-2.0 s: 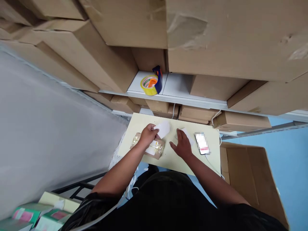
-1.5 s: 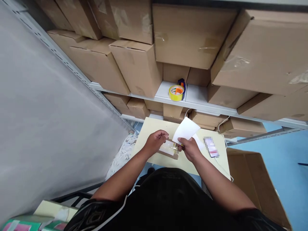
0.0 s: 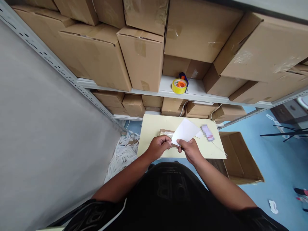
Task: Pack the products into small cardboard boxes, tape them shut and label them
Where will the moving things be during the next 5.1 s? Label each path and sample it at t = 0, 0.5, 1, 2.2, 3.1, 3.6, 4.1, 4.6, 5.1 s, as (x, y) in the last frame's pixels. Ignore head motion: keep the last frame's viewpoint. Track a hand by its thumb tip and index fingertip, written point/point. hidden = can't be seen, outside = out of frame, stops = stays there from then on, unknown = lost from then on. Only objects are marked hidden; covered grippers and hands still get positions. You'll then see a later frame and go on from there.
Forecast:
white shipping label: (185, 132) (178, 134) (172, 144) (169, 136) (171, 138) (172, 138) (174, 135) (202, 126) (258, 135)
small taped cardboard box: (168, 137) (168, 137) (168, 137) (168, 137) (172, 138) (171, 138) (173, 136) (199, 126) (252, 134)
left hand: (171, 144)/(171, 145) (172, 143)/(172, 145) (167, 144)/(167, 146) (156, 137)/(157, 143) (165, 138)/(165, 133) (160, 139)/(158, 131) (165, 142)/(165, 136) (193, 131)/(190, 122) (250, 132)/(243, 126)
right hand: (177, 140)/(177, 142) (175, 140)/(175, 141) (174, 139)/(173, 143) (180, 139)/(180, 138) (178, 142)/(177, 142) (185, 143)/(185, 140) (186, 140)/(184, 140) (219, 135)/(214, 132) (276, 149)/(265, 147)

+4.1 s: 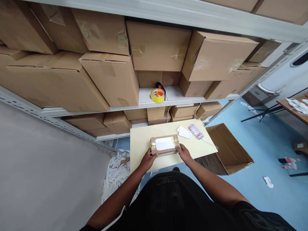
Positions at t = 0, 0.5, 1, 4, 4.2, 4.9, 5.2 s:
white shipping label: (165, 144) (188, 129) (236, 124) hidden hidden hidden hidden
small taped cardboard box: (165, 145) (197, 130) (260, 124) hidden hidden hidden hidden
left hand: (157, 153)/(156, 147) (180, 136)/(176, 128) (229, 124)/(222, 120) unknown
right hand: (177, 146)/(176, 145) (204, 133)/(200, 131) (252, 133)/(244, 134) outside unknown

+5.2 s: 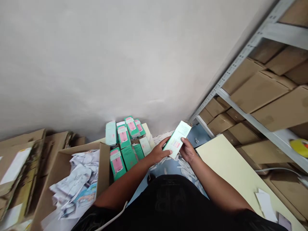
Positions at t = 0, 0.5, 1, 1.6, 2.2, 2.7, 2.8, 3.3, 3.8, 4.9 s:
green and pink product box: (177, 139) (235, 162) (248, 169) (245, 165) (253, 171) (252, 170) (253, 171) (248, 172) (254, 169) hidden
light blue bottle: hidden hidden hidden hidden (241, 171) (241, 167) (241, 168) (254, 164) (253, 160) (301, 186)
left hand: (173, 152)/(172, 137) (214, 161)/(210, 160) (241, 170)/(237, 161) (241, 160)/(241, 158) (239, 163)/(243, 165) (241, 170)/(242, 167) (241, 173)/(243, 167) (255, 169)/(254, 161) (246, 146)/(246, 150) (291, 182)/(283, 180)
right hand: (181, 139)/(177, 135) (227, 162)/(233, 162) (231, 171)/(238, 167) (239, 166)/(238, 169) (247, 175)/(243, 171) (246, 172)/(243, 166) (243, 174)/(243, 165) (235, 171)/(240, 166) unknown

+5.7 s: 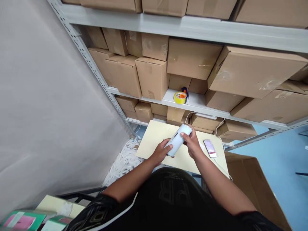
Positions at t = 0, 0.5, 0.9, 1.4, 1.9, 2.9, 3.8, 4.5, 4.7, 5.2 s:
green and pink product box: hidden (166, 145) (166, 145) (166, 146) (167, 145) (169, 147) (170, 148) (167, 148) (164, 140) (156, 122)
light blue bottle: (178, 140) (191, 140) (182, 139) (176, 140) (171, 144) (169, 146) hidden hidden hidden hidden
left hand: (173, 145)/(174, 141) (164, 142)/(166, 142) (165, 147)/(167, 146) (166, 152)/(169, 138) (166, 150)/(167, 140) (164, 149)/(166, 141) (170, 155)/(171, 143) (167, 155)/(165, 144) (161, 145)/(160, 137) (153, 126)/(155, 120)
right hand: (183, 132)/(187, 126) (192, 137)/(203, 135) (183, 136)/(193, 133) (178, 136)/(187, 133) (169, 148)/(176, 139) (173, 153)/(174, 146) (172, 149)/(173, 145) (168, 155)/(169, 149) (163, 146)/(164, 140) (153, 127)/(156, 124)

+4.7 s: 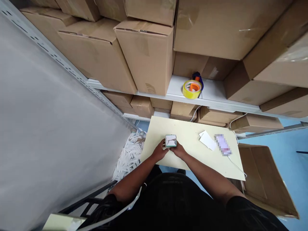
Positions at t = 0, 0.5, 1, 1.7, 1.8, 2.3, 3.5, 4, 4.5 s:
green and pink product box: (171, 142) (159, 120) stops
tape dispenser with yellow tape roll: (193, 87) (193, 87) (193, 87) (193, 87) (192, 88) (198, 105) (199, 152) stops
left hand: (169, 149)/(166, 139) (156, 126)/(158, 118) (153, 135)/(153, 131) (171, 169)/(171, 163) (169, 179)/(169, 172) (151, 183)/(153, 177) (178, 205)/(175, 195) outside outside
right hand: (171, 149)/(171, 141) (156, 127)/(160, 122) (167, 142)/(169, 141) (205, 87)/(209, 87) (194, 85)/(200, 85) (202, 111)/(203, 108) (201, 153)/(200, 147) (175, 191)/(174, 179) outside

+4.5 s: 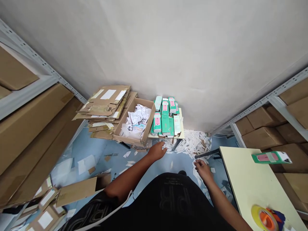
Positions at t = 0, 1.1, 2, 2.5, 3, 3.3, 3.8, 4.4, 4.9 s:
green and pink product box: (166, 124) (169, 123) (204, 139) (255, 177) (271, 188) (271, 185) (233, 157) (174, 125) (168, 124)
left hand: (166, 148)/(165, 144) (169, 123)/(164, 120) (194, 145)/(196, 139) (251, 179)/(242, 172) (278, 186)/(263, 184) (282, 189)/(271, 180) (235, 163)/(228, 159) (174, 130)/(171, 132) (169, 129)/(166, 130)
right hand: (194, 161)/(193, 162) (174, 122)/(172, 127) (203, 140)/(208, 135) (278, 178)/(275, 175) (293, 191)/(285, 190) (290, 188)/(279, 185) (249, 153)/(243, 149) (192, 141)/(192, 142) (188, 139)/(188, 139)

